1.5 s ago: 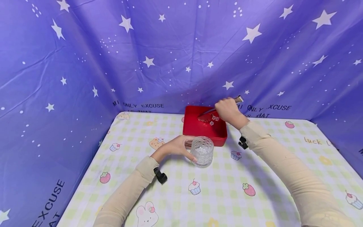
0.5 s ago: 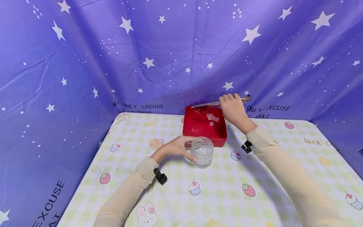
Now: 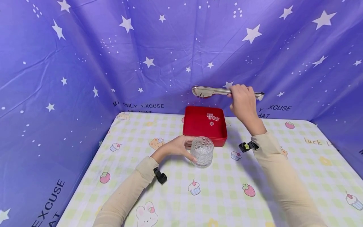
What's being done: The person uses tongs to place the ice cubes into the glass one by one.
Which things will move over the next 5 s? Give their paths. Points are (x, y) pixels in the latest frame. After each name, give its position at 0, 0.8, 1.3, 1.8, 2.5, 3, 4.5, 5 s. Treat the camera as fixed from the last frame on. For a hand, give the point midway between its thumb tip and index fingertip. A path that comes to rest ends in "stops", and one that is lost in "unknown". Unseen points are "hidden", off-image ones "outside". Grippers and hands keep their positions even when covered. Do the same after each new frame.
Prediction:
metal tongs: (221, 92) (226, 99) (226, 104) (226, 114) (224, 122) (225, 124) (225, 123) (224, 101)
right hand: (236, 90) (242, 100) (241, 105) (239, 113) (237, 120) (237, 123) (236, 122) (237, 105)

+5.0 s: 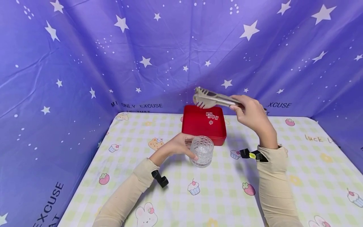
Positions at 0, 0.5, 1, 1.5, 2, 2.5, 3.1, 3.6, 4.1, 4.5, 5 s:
metal tongs: (222, 100) (226, 89) (226, 91) (223, 98) (220, 106) (219, 108) (218, 109) (219, 109) (219, 109) (219, 108) (223, 97)
clear ice cube: hidden hidden hidden hidden hidden hidden hidden (209, 120) (208, 120) (209, 119) (206, 107)
right hand: (235, 104) (238, 94) (236, 85) (232, 93) (227, 102) (227, 103) (228, 104) (230, 106) (230, 106) (229, 106) (233, 94)

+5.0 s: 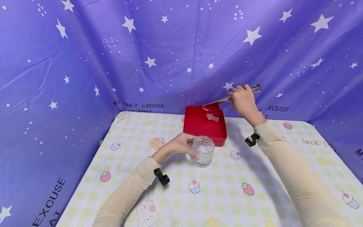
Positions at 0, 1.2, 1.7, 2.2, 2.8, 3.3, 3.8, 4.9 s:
metal tongs: (225, 99) (237, 93) (232, 103) (228, 114) (225, 120) (222, 123) (219, 124) (221, 115)
right hand: (234, 97) (250, 94) (244, 102) (238, 113) (234, 119) (231, 122) (229, 123) (231, 113)

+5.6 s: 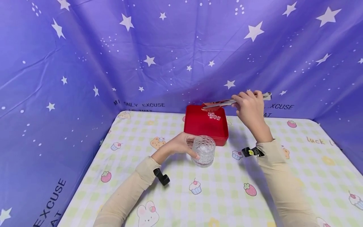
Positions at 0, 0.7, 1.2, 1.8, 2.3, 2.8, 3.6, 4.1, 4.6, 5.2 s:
metal tongs: (229, 103) (221, 103) (219, 104) (216, 106) (215, 106) (213, 107) (214, 107) (215, 107) (214, 106) (221, 97)
clear ice cube: hidden hidden hidden hidden hidden hidden (202, 116) (203, 116) (202, 116) (203, 102)
right hand: (238, 98) (232, 97) (230, 98) (228, 100) (226, 101) (224, 103) (225, 104) (226, 105) (225, 105) (230, 95)

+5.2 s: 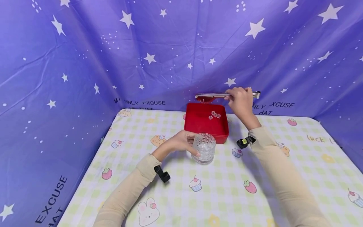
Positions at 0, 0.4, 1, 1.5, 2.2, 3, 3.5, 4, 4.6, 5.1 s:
metal tongs: (222, 95) (226, 92) (231, 91) (229, 101) (226, 115) (224, 115) (229, 97) (234, 95) (232, 101) (231, 105)
right hand: (230, 93) (237, 91) (244, 93) (241, 100) (235, 114) (232, 115) (240, 100) (245, 94) (243, 98) (242, 102)

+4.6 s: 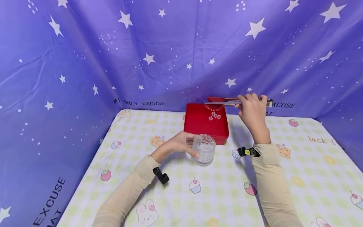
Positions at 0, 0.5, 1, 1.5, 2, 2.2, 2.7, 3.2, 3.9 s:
metal tongs: (232, 102) (231, 106) (229, 108) (226, 107) (226, 108) (226, 109) (225, 109) (225, 108) (230, 104)
right hand: (243, 99) (242, 103) (239, 106) (236, 106) (236, 108) (237, 108) (237, 109) (235, 107) (240, 101)

